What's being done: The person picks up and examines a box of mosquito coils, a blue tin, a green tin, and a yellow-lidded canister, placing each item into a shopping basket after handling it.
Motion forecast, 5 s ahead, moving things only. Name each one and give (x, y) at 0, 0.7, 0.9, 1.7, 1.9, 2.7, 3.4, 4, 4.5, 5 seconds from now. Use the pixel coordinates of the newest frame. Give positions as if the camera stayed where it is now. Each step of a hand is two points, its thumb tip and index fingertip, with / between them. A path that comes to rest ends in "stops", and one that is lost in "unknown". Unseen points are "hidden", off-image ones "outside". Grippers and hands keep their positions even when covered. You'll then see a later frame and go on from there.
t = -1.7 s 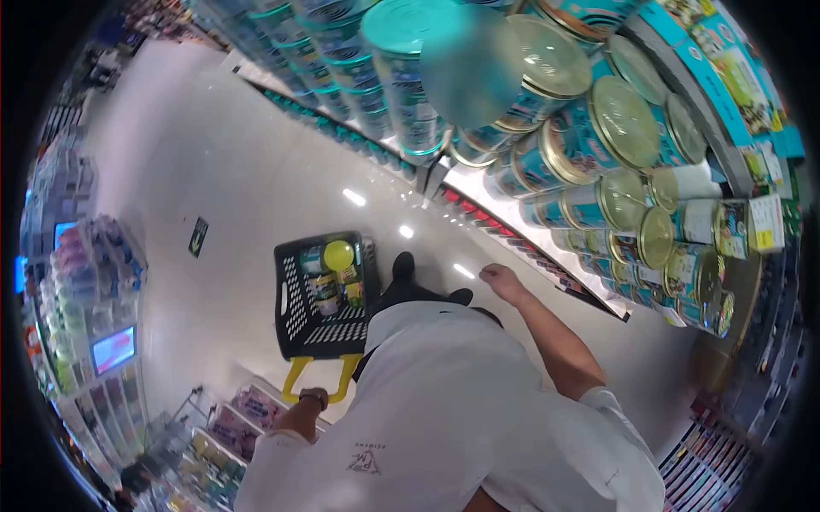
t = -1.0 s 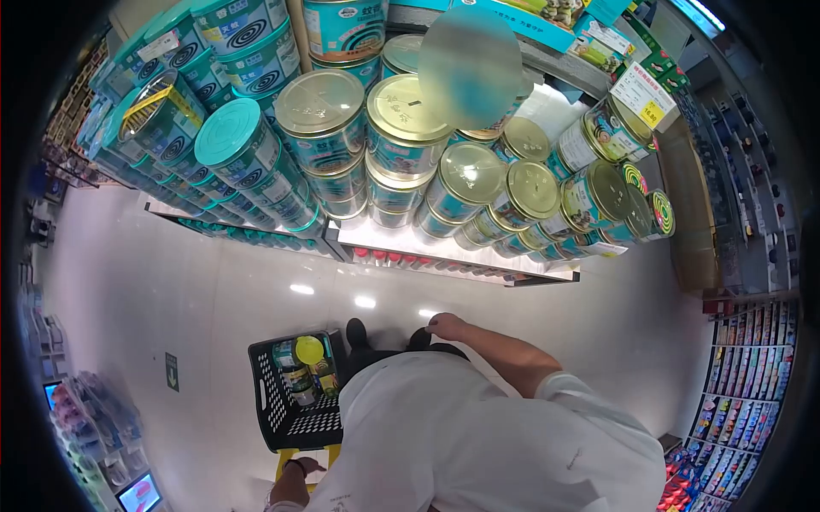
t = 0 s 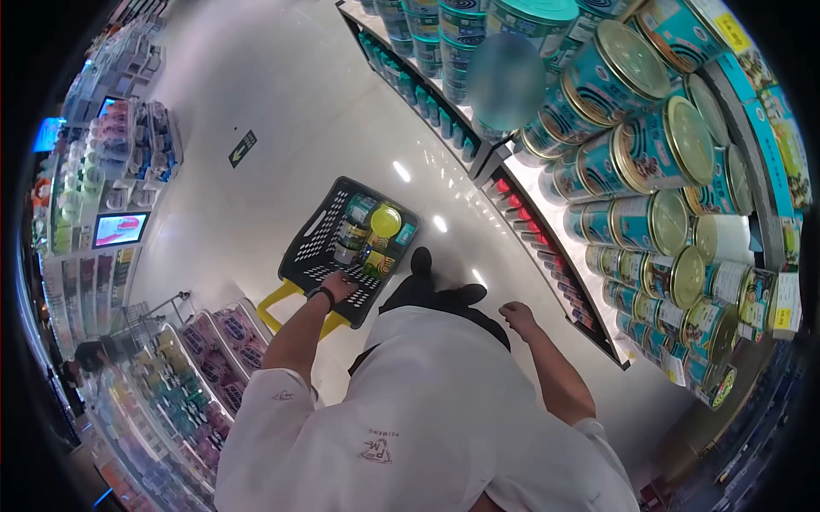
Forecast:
teal-lidded mosquito coil tub: (360, 210) (360, 210) (360, 210) (363, 208) (365, 208) (405, 205) (579, 153) (521, 45) (514, 29) (528, 47)
left hand: (356, 287)/(348, 282) (370, 219)/(352, 202) (372, 215)/(352, 200) (370, 216)/(357, 201) (369, 214)/(356, 200) (390, 255)/(386, 240) (488, 114)/(513, 113) (458, 16)/(486, 38) (462, 22)/(483, 27) (469, 26)/(496, 35)
right hand: (499, 309)/(501, 310) (465, 252)/(468, 249) (467, 261)/(471, 259) (465, 269)/(469, 268) (466, 270)/(471, 269) (439, 174)/(417, 185) (636, 171)/(597, 135) (599, 55)/(549, 50) (594, 48)/(543, 33) (587, 68)/(552, 60)

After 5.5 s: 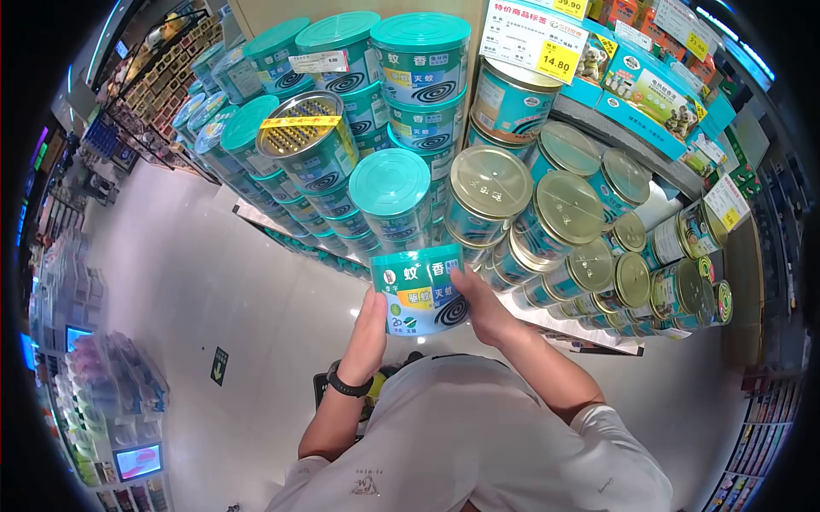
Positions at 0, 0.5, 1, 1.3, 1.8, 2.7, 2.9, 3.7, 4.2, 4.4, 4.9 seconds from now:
teal-lidded mosquito coil tub: (419, 289) (419, 296) (399, 315) (390, 319) (388, 301) (393, 166) (398, 148) (389, 155) stops
left hand: (378, 294)/(395, 281) (403, 327)/(394, 290) (380, 345)/(370, 301) (370, 350)/(363, 306) (363, 337)/(350, 285) (362, 216)/(360, 146) (370, 178)/(352, 138) (375, 213)/(345, 186) (379, 241)/(356, 212) (384, 295)/(380, 286) (404, 380)/(403, 383)
right hand: (453, 270)/(435, 259) (452, 273)/(426, 278) (417, 318)/(411, 295) (404, 322)/(401, 302) (397, 311)/(397, 278) (388, 231)/(444, 129) (383, 200)/(446, 122) (383, 200)/(438, 147) (418, 252)/(439, 208) (459, 299)/(459, 284) (509, 334)/(512, 345)

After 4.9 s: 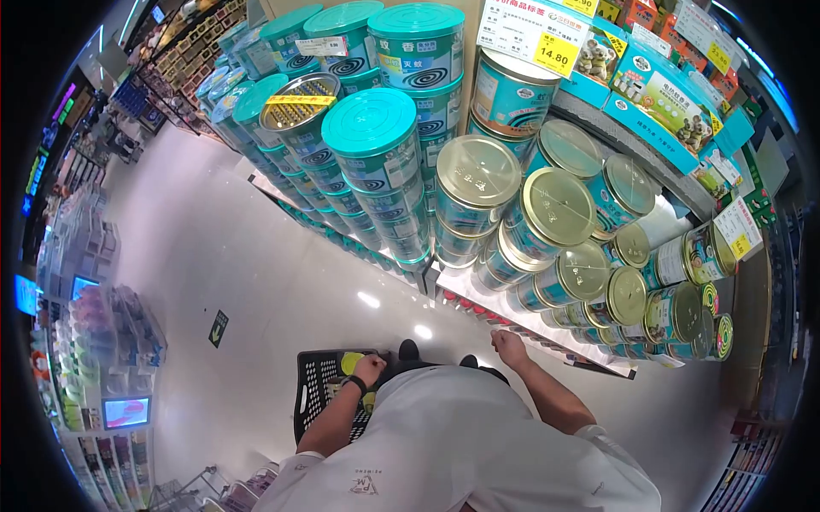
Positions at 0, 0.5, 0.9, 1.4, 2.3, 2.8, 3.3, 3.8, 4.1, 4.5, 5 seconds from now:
blue canister with yellow lid: (352, 365) (352, 365) (352, 365) (352, 365) (346, 369) (294, 397) (315, 427) (511, 440) (576, 431) (565, 404) (547, 393)
left hand: (383, 362)/(383, 365) (388, 413)/(387, 415) (372, 415)/(373, 419) (349, 405)/(351, 407) (345, 376)/(340, 375) (299, 415)/(295, 406) (305, 466)/(282, 413) (499, 486)/(464, 424) (560, 482)/(537, 406) (541, 440)/(536, 372) (521, 409)/(528, 365)
right hand: (493, 333)/(495, 345) (517, 374)/(521, 386) (500, 375)/(504, 381) (377, 381)/(378, 374) (353, 375)/(353, 361) (309, 419)/(283, 378) (344, 435)/(334, 395) (567, 412)/(517, 409) (628, 407)/(574, 405) (612, 405)/(575, 377) (558, 415)/(565, 374)

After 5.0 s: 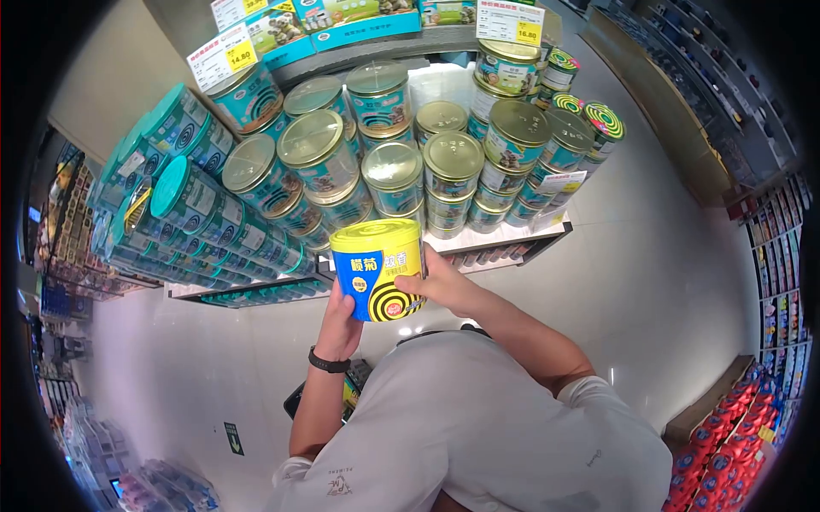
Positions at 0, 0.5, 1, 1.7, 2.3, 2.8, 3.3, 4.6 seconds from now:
blue canister with yellow lid: (379, 270) (428, 257) (440, 253) (488, 252) (476, 259) (382, 293) (327, 315) (498, 260)
left hand: (347, 294)/(358, 262) (398, 271)/(407, 255) (386, 255)/(415, 245) (440, 233)/(463, 237) (438, 256)/(454, 248) (348, 306)/(363, 285) (305, 338)/(305, 306) (474, 262)/(474, 252)
right hand: (394, 280)/(397, 247) (447, 266)/(443, 237) (454, 300)/(476, 220) (506, 288)/(520, 226) (503, 285)/(499, 225) (419, 304)/(400, 249) (348, 294)/(337, 280) (532, 250)/(509, 239)

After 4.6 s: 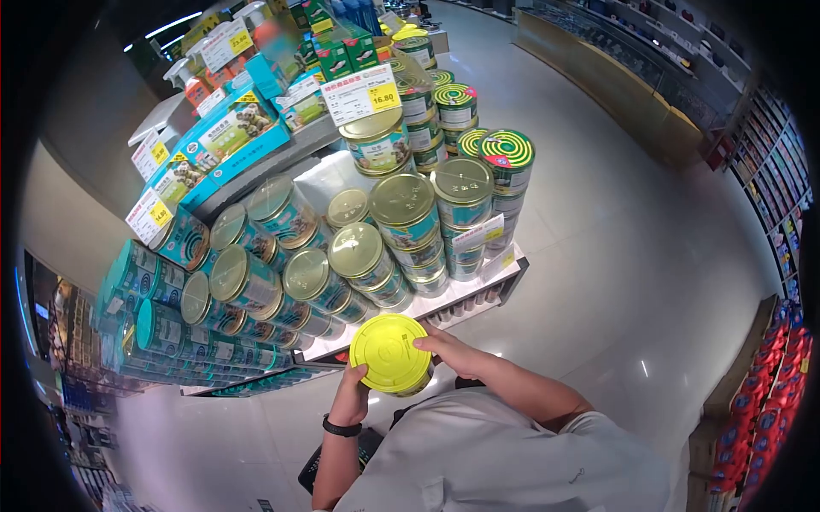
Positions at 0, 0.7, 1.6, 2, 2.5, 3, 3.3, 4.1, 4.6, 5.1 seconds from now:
blue canister with yellow lid: (391, 355) (414, 329) (456, 316) (550, 268) (578, 258) (585, 253) (571, 249) (565, 250) (547, 271) (503, 292)
left hand: (362, 364)/(375, 347) (368, 323)/(392, 317) (411, 304)/(441, 307) (526, 259)/(527, 267) (560, 249)/(561, 255) (566, 247)/(566, 253) (560, 246)/(556, 250) (552, 256)/(543, 259) (529, 275)/(526, 277) (479, 296)/(485, 297)
right hand: (414, 342)/(402, 329) (446, 296)/(430, 303) (481, 281)/(464, 299) (567, 235)/(543, 255) (589, 233)/(565, 247) (600, 229)/(568, 236) (583, 225)/(563, 234) (585, 235)/(559, 237) (566, 254)/(542, 253) (525, 277)/(505, 272)

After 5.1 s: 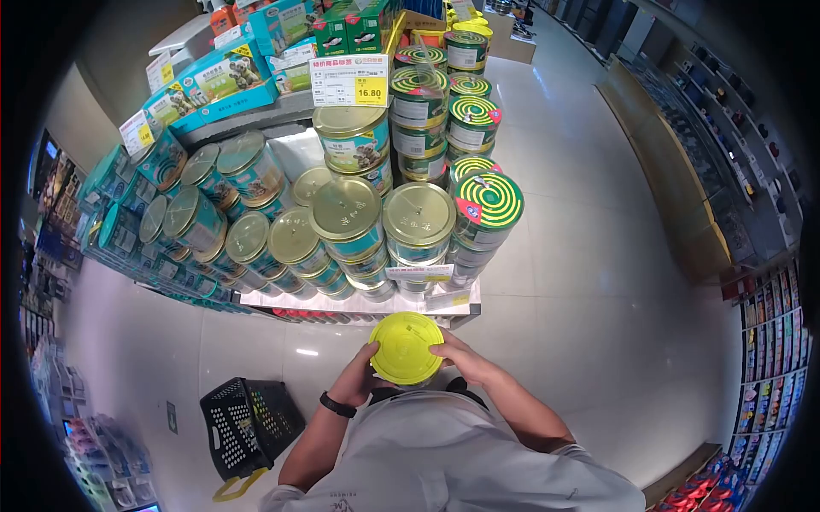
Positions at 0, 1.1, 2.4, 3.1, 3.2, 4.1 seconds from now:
blue canister with yellow lid: (406, 348) (396, 354) (251, 419) (210, 414) (202, 407) (182, 418)
left hand: (375, 343)/(390, 342) (371, 362)/(381, 356) (237, 429)/(244, 415) (202, 427)/(204, 416) (195, 420)/(198, 410) (176, 428)/(183, 419)
right hand: (432, 347)/(423, 327) (418, 343)/(407, 331) (256, 415)/(256, 397) (205, 405)/(210, 397) (196, 398)/(202, 392) (175, 410)/(181, 402)

